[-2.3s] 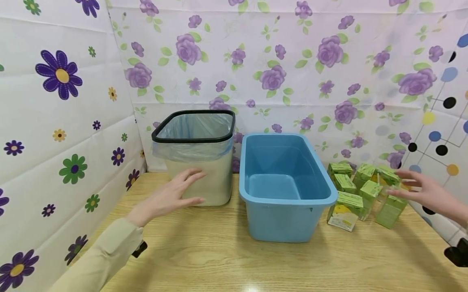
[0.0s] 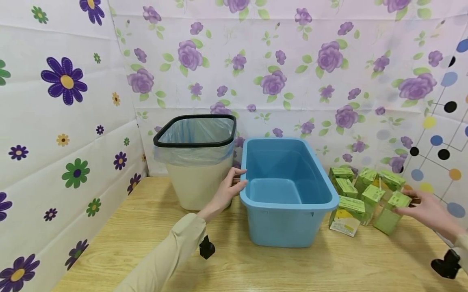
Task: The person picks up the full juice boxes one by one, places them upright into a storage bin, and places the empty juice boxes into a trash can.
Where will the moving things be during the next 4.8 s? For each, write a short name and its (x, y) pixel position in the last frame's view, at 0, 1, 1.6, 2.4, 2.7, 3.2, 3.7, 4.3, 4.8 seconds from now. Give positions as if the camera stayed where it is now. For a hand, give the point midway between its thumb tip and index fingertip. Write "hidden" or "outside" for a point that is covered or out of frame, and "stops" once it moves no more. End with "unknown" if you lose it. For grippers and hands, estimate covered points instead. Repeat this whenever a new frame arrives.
green juice box: (392, 213) (389, 172) (342, 155) (282, 160) (271, 165) (262, 174) (258, 186) (259, 190) (259, 189)
right hand: (389, 197) (390, 153) (341, 138) (279, 145) (268, 153) (258, 162) (253, 175) (253, 181) (254, 171)

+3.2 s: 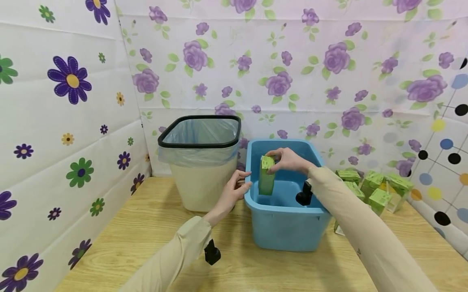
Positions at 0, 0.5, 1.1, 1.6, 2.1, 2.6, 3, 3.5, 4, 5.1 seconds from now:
green juice box: (267, 176) (263, 188) (263, 192) stops
right hand: (262, 164) (258, 177) (258, 183) (258, 173) (264, 156) (285, 140) (308, 136) (333, 149) (343, 166) (341, 172)

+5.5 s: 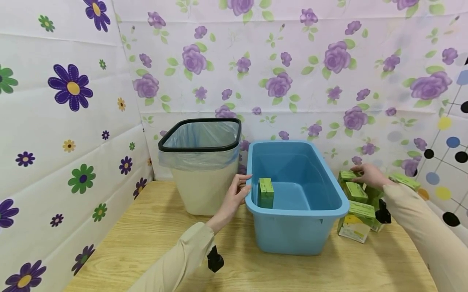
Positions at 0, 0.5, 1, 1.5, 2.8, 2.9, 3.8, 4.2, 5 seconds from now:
green juice box: (347, 179) (346, 179) (349, 170) (352, 160) (300, 145) (293, 146) (271, 165) (269, 171) (272, 180)

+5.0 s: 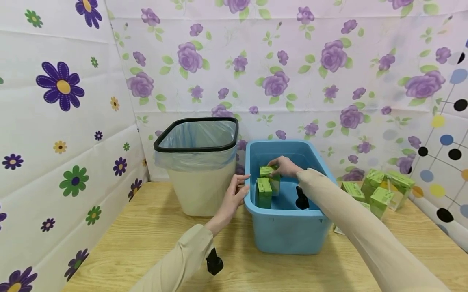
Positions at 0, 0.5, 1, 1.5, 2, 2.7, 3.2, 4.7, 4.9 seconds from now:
right hand: (265, 171) (269, 172) (268, 163) (264, 152) (261, 148) (277, 141) (296, 136) (368, 141) (378, 150)

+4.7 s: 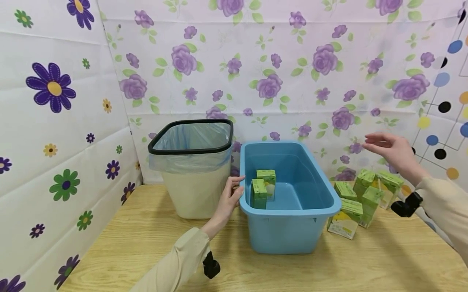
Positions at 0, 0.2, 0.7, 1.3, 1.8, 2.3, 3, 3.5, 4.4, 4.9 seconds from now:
green juice box: (387, 189) (387, 189) (387, 189) (386, 190) (389, 192) (395, 191) (392, 169) (369, 159) (335, 146) (313, 153)
right hand: (359, 142) (369, 150) (382, 167) (388, 178) (386, 184) (393, 179) (396, 156) (375, 145) (341, 134) (316, 138)

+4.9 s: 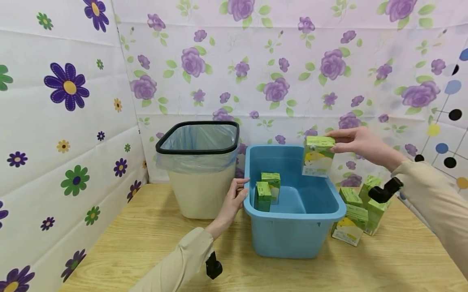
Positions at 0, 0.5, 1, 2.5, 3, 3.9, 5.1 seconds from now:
green juice box: (319, 157) (290, 169) (281, 179) (281, 197) stops
right hand: (322, 143) (290, 155) (283, 168) (281, 184) (279, 187) (279, 183) (302, 156)

